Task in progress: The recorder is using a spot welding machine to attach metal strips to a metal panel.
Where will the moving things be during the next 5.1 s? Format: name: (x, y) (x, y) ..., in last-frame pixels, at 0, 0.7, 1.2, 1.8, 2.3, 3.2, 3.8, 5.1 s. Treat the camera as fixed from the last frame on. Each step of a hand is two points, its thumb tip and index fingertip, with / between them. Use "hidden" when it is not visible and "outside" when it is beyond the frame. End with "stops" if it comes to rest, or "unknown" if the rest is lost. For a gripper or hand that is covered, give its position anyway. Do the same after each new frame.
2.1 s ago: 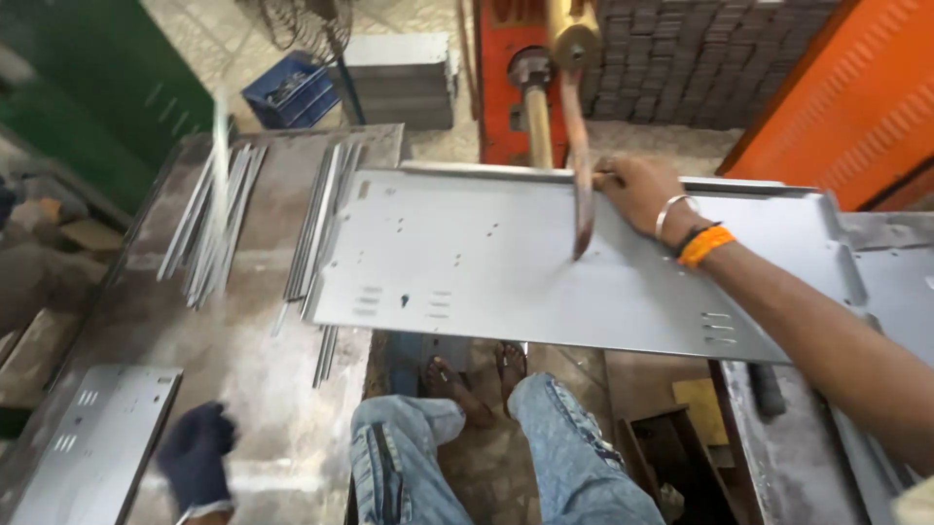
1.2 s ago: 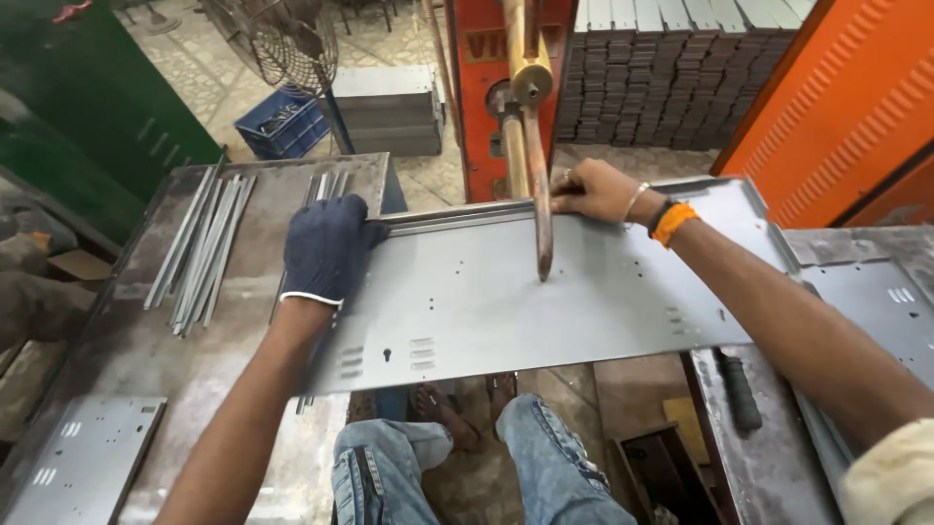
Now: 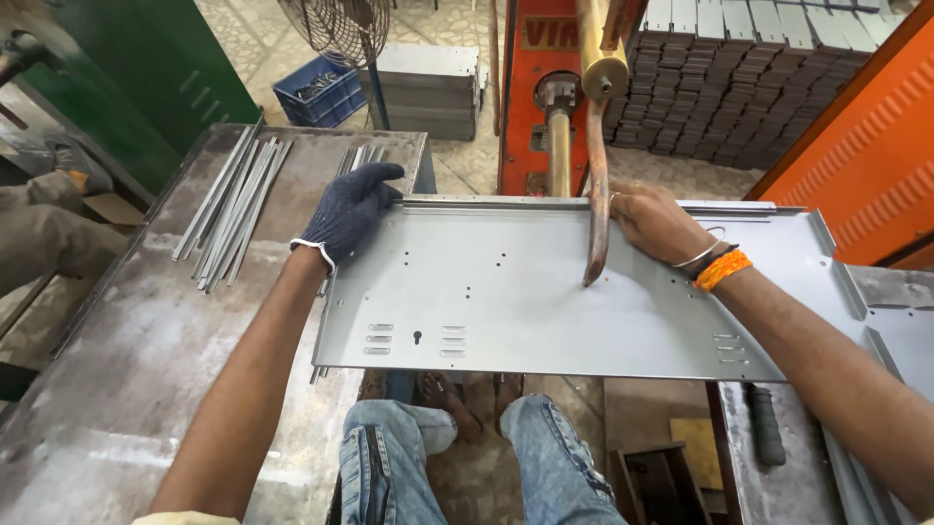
grey metal panel with vent slots: (576, 289) (574, 291) (583, 305) (584, 355) (586, 390) (693, 410) (775, 408) (497, 362)
long thin metal bar: (579, 203) (579, 204) (578, 205) (579, 243) (584, 274) (689, 296) (786, 292) (503, 257)
left hand: (382, 193)/(401, 175) (410, 207)/(409, 193) (412, 206)/(407, 204) (402, 240)/(403, 232) (403, 270)/(401, 261) (502, 275)/(493, 271) (565, 226)/(569, 206) (478, 275)/(472, 231)
right hand: (617, 213)/(605, 208) (615, 214)/(599, 207) (734, 215)/(729, 201) (785, 252)/(789, 254) (798, 287)/(804, 288) (744, 302)/(764, 305) (817, 273)/(838, 302) (657, 274)/(661, 269)

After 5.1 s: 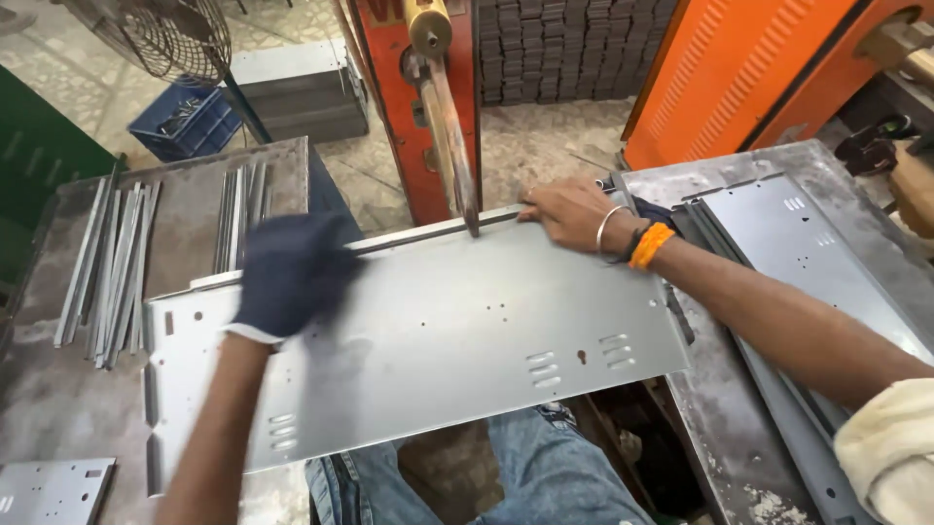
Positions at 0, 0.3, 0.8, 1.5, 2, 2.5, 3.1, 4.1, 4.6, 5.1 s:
grey metal panel with vent slots: (416, 338) (408, 358) (396, 374) (339, 381) (432, 478) (489, 511) (489, 506) outside outside outside
long thin metal bar: (391, 239) (358, 254) (336, 269) (277, 289) (445, 363) (418, 450) (471, 422) (617, 356) (508, 397) (509, 417)
left hand: (362, 263)/(343, 224) (451, 243)/(436, 243) (430, 252)/(418, 252) (371, 278)/(359, 280) (449, 374)/(434, 373) (516, 425)/(497, 416) (494, 453)/(475, 423) (247, 515)/(245, 510) outside outside
right hand: (531, 213)/(534, 207) (515, 222)/(532, 218) (520, 224)/(518, 212) (532, 226)/(519, 225) (565, 317)/(554, 297) (578, 413)/(559, 373) (565, 417)/(551, 377) (648, 382)/(658, 371) (542, 415)/(547, 411) (538, 433)/(545, 425)

